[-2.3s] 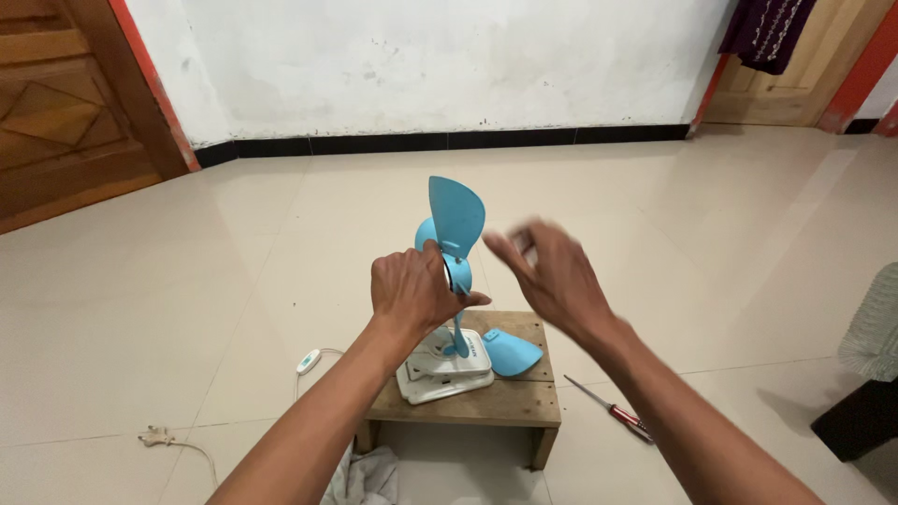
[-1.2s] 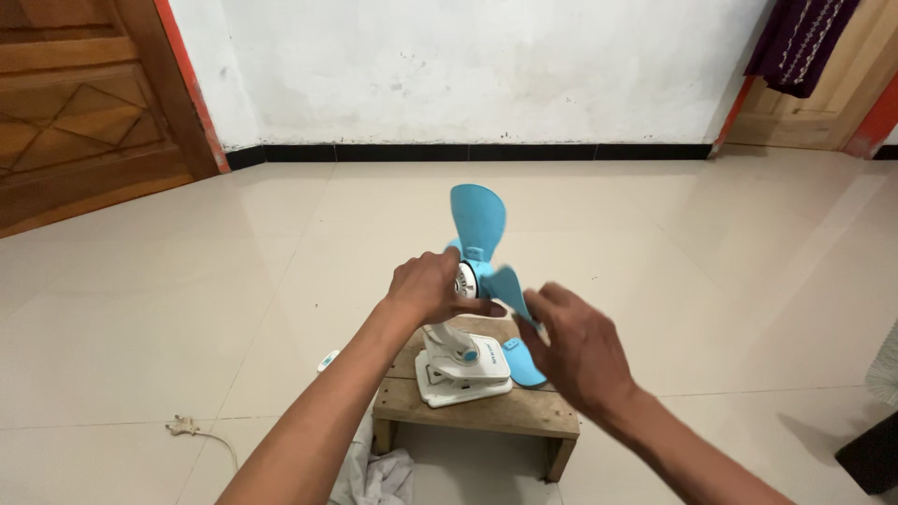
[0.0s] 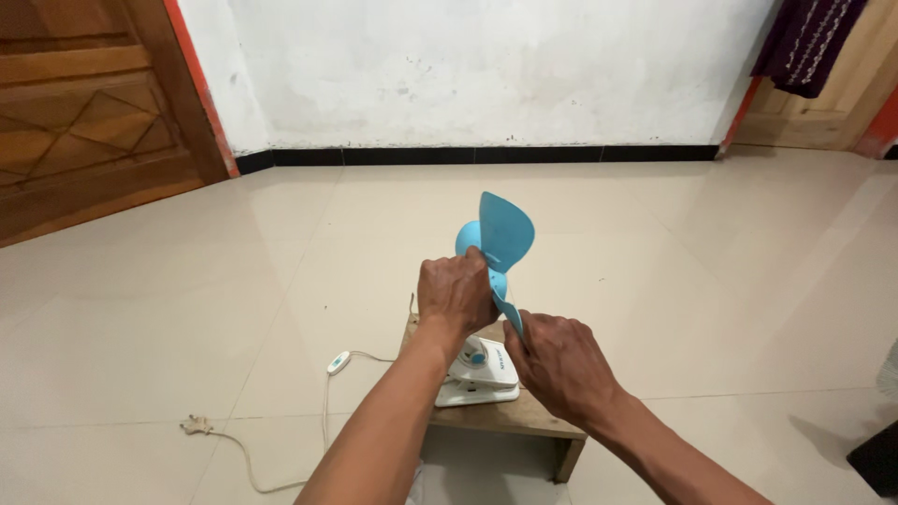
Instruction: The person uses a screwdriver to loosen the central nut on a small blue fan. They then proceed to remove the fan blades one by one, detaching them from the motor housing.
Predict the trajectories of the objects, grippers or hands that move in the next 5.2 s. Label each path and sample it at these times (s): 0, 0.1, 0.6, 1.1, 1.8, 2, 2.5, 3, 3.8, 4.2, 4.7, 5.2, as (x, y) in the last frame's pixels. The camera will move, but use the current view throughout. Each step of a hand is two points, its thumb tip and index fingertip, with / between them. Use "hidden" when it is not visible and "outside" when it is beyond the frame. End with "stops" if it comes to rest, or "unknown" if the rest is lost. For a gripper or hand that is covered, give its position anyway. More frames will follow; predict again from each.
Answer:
small white and blue clip fan: (473, 344) (474, 346) (483, 353) (409, 320) (443, 346) (449, 354) (452, 351) (448, 350) (450, 355) (452, 351) (459, 351) (461, 358)
blue plastic fan blade: (514, 320) (514, 317) (523, 331) (544, 315) (532, 346) (524, 352) (523, 351) (523, 351) hidden hidden hidden hidden
blue plastic fan blade: (505, 231) (507, 232) (521, 237) (410, 210) (477, 247) (489, 253) (494, 250) (490, 268) (487, 317) (484, 318) (497, 329) (499, 339)
blue plastic fan blade: (469, 237) (471, 239) (480, 243) (377, 232) (442, 251) (454, 260) (458, 258) (467, 244) (481, 246) (484, 241) (498, 247) (508, 252)
left hand: (490, 286)/(471, 276) (492, 288)/(473, 276) (497, 296)/(485, 286) (403, 282)/(390, 275) (452, 310)/(436, 288) (465, 323)/(445, 294) (490, 345)/(450, 287) (492, 336)/(445, 283) (466, 306)/(444, 288) (459, 300)/(448, 294) (471, 310)/(457, 296) (475, 309)/(465, 298)
right hand: (510, 330)/(527, 342) (511, 329)/(524, 340) (517, 339)/(530, 348) (538, 329)/(578, 361) (531, 351)/(551, 342) (529, 353)/(552, 345) (515, 206)/(519, 253) (505, 272)/(519, 284) (478, 314)/(498, 337) (476, 319)/(493, 339) (488, 326)/(497, 350) (489, 340)/(505, 359)

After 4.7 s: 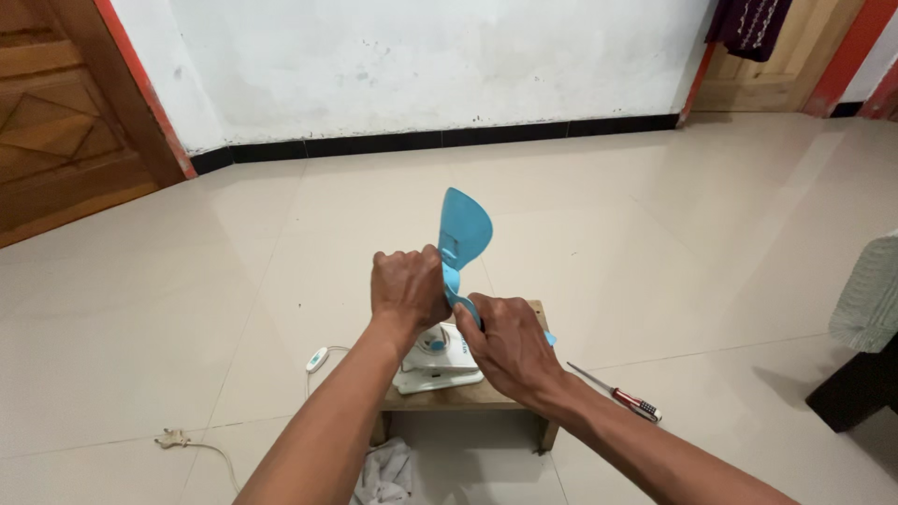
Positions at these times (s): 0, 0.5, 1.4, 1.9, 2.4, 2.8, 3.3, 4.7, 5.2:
small white and blue clip fan: (434, 334) (436, 341) (433, 343) (436, 338) (431, 344) (276, 351) (344, 326) (422, 342) (419, 338)
blue plastic fan blade: (467, 309) (462, 320) (466, 332) (468, 326) (459, 341) (452, 369) (478, 327) (463, 371) (463, 371)
blue plastic fan blade: (464, 227) (475, 231) (469, 233) (471, 230) (467, 233) (261, 247) (370, 221) (472, 263) (463, 315)
left hand: (442, 292)/(427, 280) (446, 292)/(435, 281) (448, 296)/(423, 279) (446, 297)/(428, 278) (442, 304)/(427, 286) (254, 313)/(251, 313) (325, 278)/(323, 279) (430, 355)/(420, 288) (440, 337)/(413, 288)
right hand: (458, 307)/(469, 329) (459, 320)/(477, 338) (456, 300)/(450, 319) (449, 301)/(462, 316) (447, 302)/(462, 322) (438, 307)/(435, 325) (451, 297)/(484, 313) (482, 248)/(490, 248) (467, 358)/(488, 351)

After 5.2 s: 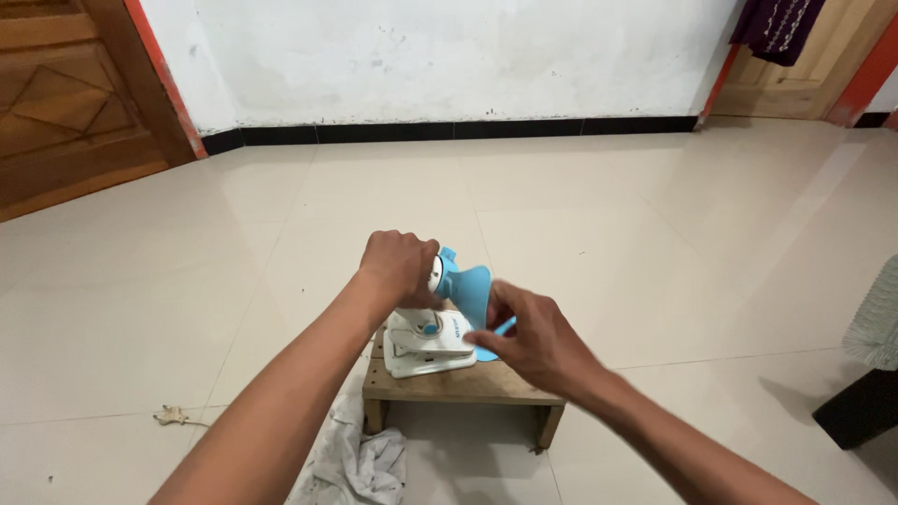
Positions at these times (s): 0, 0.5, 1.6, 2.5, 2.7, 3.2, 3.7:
small white and blue clip fan: (425, 316) (424, 317) (396, 287) (294, 192) (225, 184) (328, 283) (399, 312)
blue plastic fan blade: (471, 293) (458, 327) (428, 280) (342, 395) (472, 339) (489, 310) (493, 325)
left hand: (447, 316)/(421, 265) (429, 294)/(436, 250) (398, 244)/(403, 213) (388, 236)/(379, 203) (258, 184)/(234, 149) (345, 270)/(320, 194) (417, 311)/(375, 253)
right hand: (473, 336)/(495, 330) (438, 290)/(452, 311) (412, 240)/(420, 267) (401, 294)/(401, 324) (438, 291)/(470, 315) (467, 285)/(495, 297) (474, 302)/(506, 293)

